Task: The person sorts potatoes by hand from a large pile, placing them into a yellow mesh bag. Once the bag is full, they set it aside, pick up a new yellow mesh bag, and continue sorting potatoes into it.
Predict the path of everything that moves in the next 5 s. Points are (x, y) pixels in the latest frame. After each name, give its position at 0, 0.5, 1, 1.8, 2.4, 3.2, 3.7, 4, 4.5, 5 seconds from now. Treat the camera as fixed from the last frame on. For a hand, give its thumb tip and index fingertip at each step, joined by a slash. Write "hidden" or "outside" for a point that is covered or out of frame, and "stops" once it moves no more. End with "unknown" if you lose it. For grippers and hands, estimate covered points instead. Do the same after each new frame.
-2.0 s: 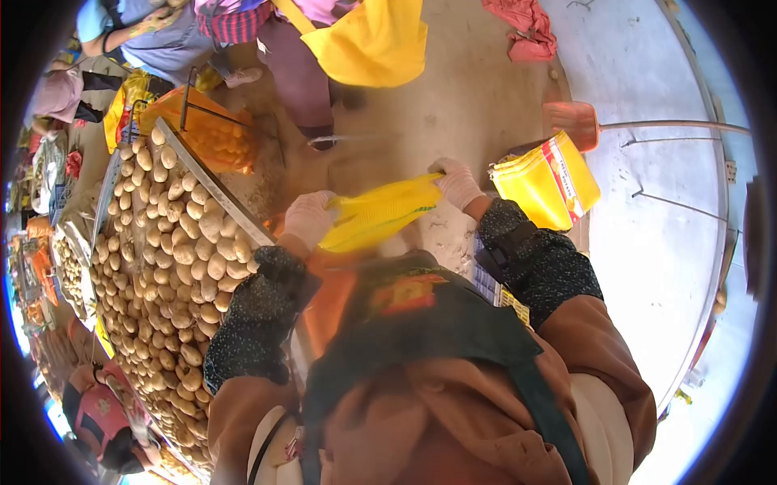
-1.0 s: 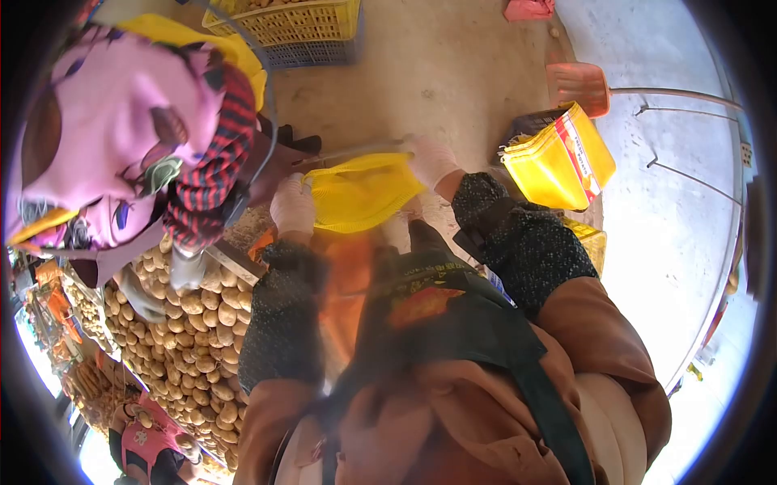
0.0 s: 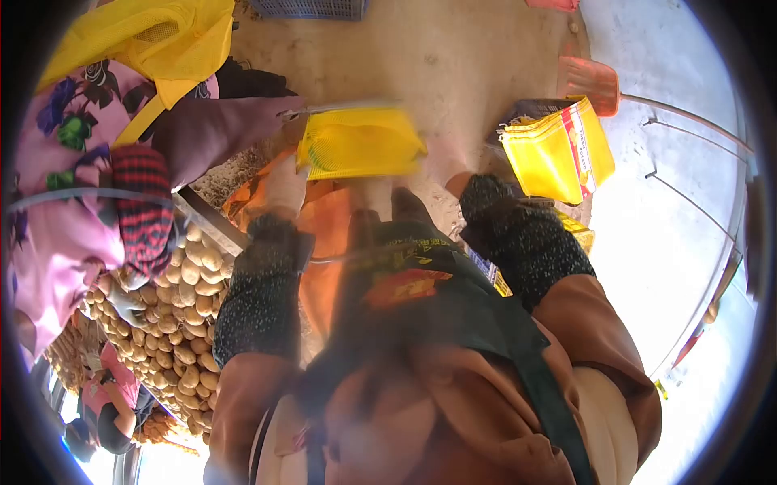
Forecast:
yellow mesh bag: (361, 143) (362, 145) (362, 171) (364, 177) (349, 147) (354, 148) (359, 194) (364, 197) (359, 169) (359, 169)
left hand: (304, 162)/(295, 155) (325, 156)/(316, 162) (318, 205)/(312, 203) (321, 218)/(313, 212) (317, 214)/(313, 207) (313, 184)/(305, 182) (314, 243)/(305, 239) (320, 243)/(314, 234) (326, 222)/(320, 217) (319, 309)/(312, 300)
right hand: (421, 151)/(420, 144) (411, 183)/(412, 185) (418, 191)/(422, 190) (425, 219)/(425, 214) (426, 199)/(430, 186) (405, 175)/(412, 180) (422, 215)/(424, 211) (418, 229)/(422, 222) (419, 201)/(420, 206) (441, 210)/(433, 209)

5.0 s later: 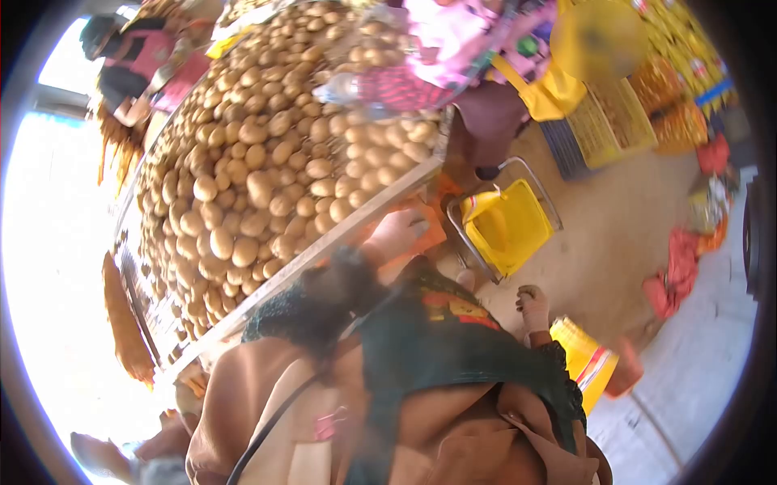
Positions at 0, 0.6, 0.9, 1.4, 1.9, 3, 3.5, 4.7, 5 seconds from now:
large oval potato: hidden hidden hidden hidden hidden (264, 160) (293, 162) (516, 226) hidden
pale oval potato: hidden hidden hidden hidden hidden hidden (261, 187) (512, 208) hidden
left hand: (427, 232)/(426, 226) (241, 250)/(233, 242) (246, 262)/(241, 253) (245, 262)/(231, 258) (248, 259)/(231, 250) (224, 223)/(209, 205) (245, 181)/(264, 170) (281, 225)/(278, 212) (253, 246)/(237, 227)
right hand: (521, 294)/(517, 290) (396, 235)/(395, 230) (303, 151)/(302, 145) (302, 164)/(309, 161) (199, 145)/(201, 129) (269, 146)/(268, 152) (288, 149)/(286, 149) (520, 206)/(518, 218) (421, 169)/(421, 167)

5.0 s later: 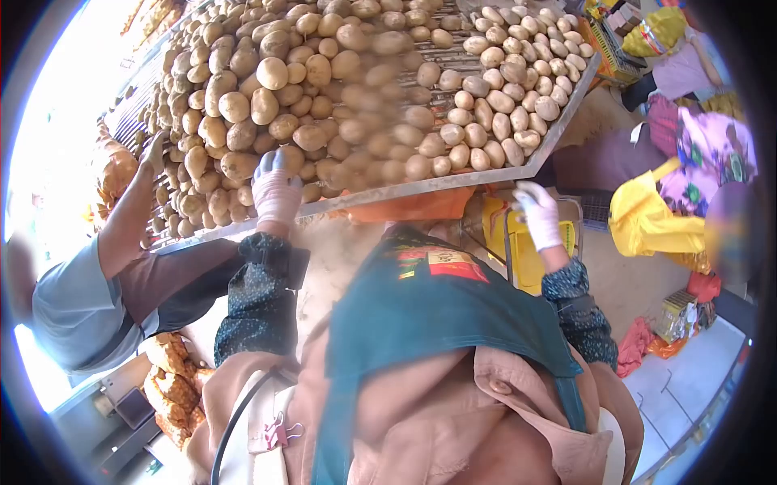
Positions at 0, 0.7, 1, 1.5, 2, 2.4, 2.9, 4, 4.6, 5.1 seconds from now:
large round potato: hidden (281, 172) (292, 166) (338, 142) (380, 142) (493, 201) hidden hidden hidden hidden
small brown potato: hidden hidden (385, 91) (370, 167) (402, 174) (495, 239) hidden hidden hidden hidden
pale oval potato: hidden hidden hidden hidden hidden hidden (293, 109) (285, 142) (290, 124) (284, 123)
round potato: hidden hidden hidden hidden hidden hidden (296, 143) (282, 179) (282, 157) (275, 158)
pale oval potato: hidden hidden hidden hidden hidden hidden hidden hidden (341, 60) (374, 48)
tan potato: hidden hidden hidden hidden hidden hidden hidden (361, 96) (380, 103) (401, 112)
left hand: (295, 178)/(283, 149) (258, 164)/(284, 158) (272, 157)/(296, 155) (319, 125)/(340, 128) (303, 121)/(285, 97) (310, 125)/(296, 103) (287, 100)/(304, 102) (268, 132)/(290, 133) (272, 114)/(300, 114) (266, 113)/(297, 113)
right hand: (518, 192)/(516, 186) (304, 154)/(296, 122) (378, 93)/(383, 79) (342, 132)/(343, 143) (397, 142)/(383, 149) (511, 213)/(494, 204) (530, 237)/(537, 237) (361, 108)/(364, 82) (347, 74)/(350, 54) (363, 62)/(379, 41)

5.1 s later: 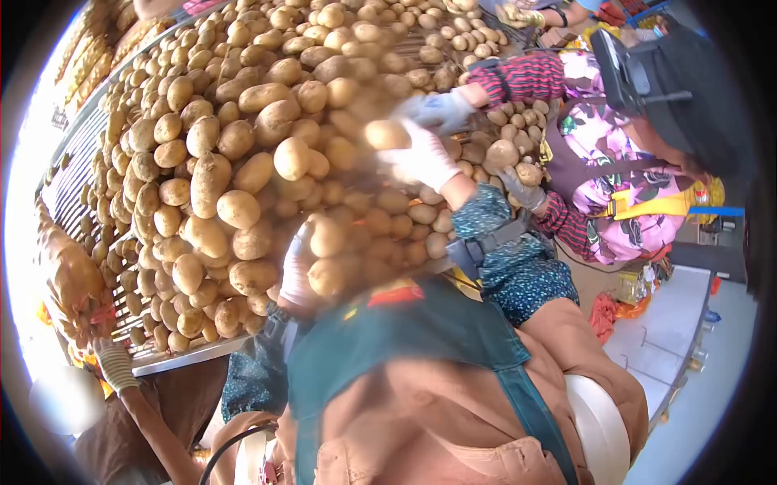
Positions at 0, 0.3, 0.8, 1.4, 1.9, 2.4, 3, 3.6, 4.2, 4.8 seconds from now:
pale oval potato: (328, 235) (369, 223) (499, 263) (555, 287) hidden hidden hidden hidden hidden hidden
round potato: (328, 276) (366, 266) (483, 291) hidden hidden hidden hidden hidden hidden hidden
pale oval potato: (386, 135) (452, 173) (528, 274) hidden hidden hidden hidden hidden hidden hidden
tan potato: (440, 210) (462, 218) (521, 303) hidden hidden hidden hidden hidden hidden hidden
oblong potato: hidden hidden hidden hidden hidden hidden hidden (336, 169) (332, 202) (322, 214)
left hand: (300, 224)/(340, 222) (346, 208)/(375, 210) (500, 246)/(505, 258) (553, 280)/(547, 284) (389, 257)/(379, 242) (370, 207)/(366, 194) (338, 176)/(351, 186) (327, 164)/(356, 173) (333, 214)/(345, 201) (325, 222)/(332, 206)
right hand: (380, 152)/(387, 126) (480, 175)/(432, 175) (539, 273)/(521, 272) (555, 303)/(543, 297) (491, 252)/(485, 244) (387, 211)/(375, 197) (331, 154)/(341, 131) (362, 168)/(356, 158) (369, 166)/(363, 148) (387, 161)/(385, 157)

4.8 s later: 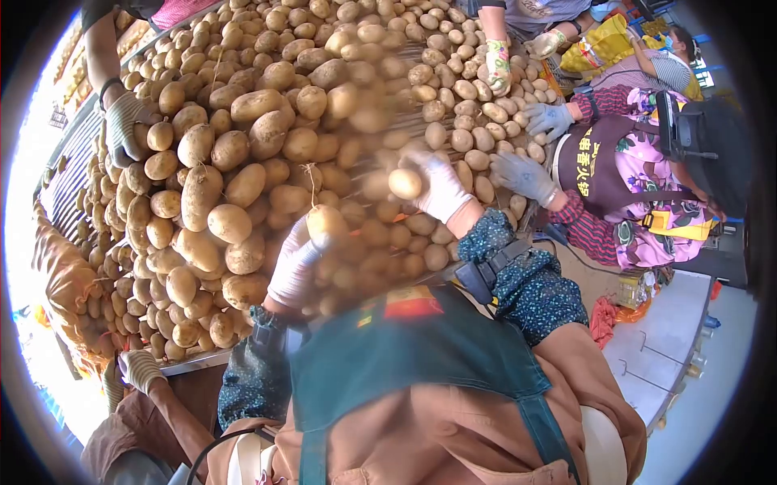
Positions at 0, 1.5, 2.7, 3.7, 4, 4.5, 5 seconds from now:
oblong potato: (327, 226) (350, 227) hidden hidden hidden hidden hidden
small oval potato: (406, 183) (481, 221) hidden hidden hidden hidden hidden
smooth pale potato: hidden hidden hidden (434, 141) (417, 199) (397, 227) (385, 220)
left hand: (329, 235)/(337, 216) (328, 225)/(365, 213) (527, 267)/(522, 263) (440, 152)/(427, 126) (398, 180)/(428, 179) (409, 239)/(394, 205) (381, 203)/(394, 196)
right hand: (396, 168)/(394, 163) (490, 183)/(447, 173) (533, 295)/(533, 287) (486, 233)/(491, 222) (489, 221)/(500, 200) (403, 232)/(401, 210) (402, 214)/(410, 205)

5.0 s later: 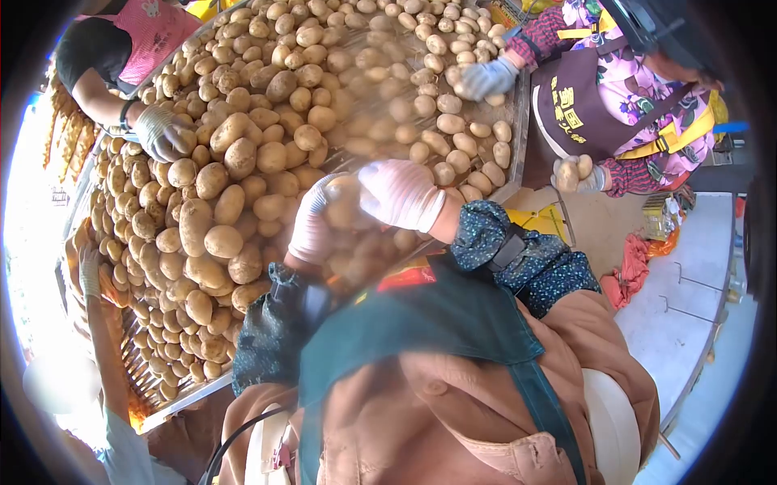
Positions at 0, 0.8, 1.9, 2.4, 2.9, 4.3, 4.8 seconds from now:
smooth pale potato: (345, 204) (316, 191) (292, 176) (315, 186) (318, 188) (302, 190) (296, 191)
speckled round potato: hidden hidden (299, 146) (316, 160) (317, 156) (287, 160) (278, 160)
round yellow potato: hidden hidden hidden hidden hidden (319, 128) (316, 146)
left hand: (333, 189)/(351, 179) (291, 178)/(329, 171) (269, 140)/(312, 137) (290, 140)/(327, 145) (291, 145)/(333, 150) (254, 165)/(329, 155) (247, 159)/(316, 139)
right hand: (361, 193)/(370, 182) (327, 145)/(318, 115) (315, 139)/(313, 131) (332, 174)/(308, 155) (322, 165)/(314, 149) (315, 152)/(314, 109) (334, 145)/(326, 125)

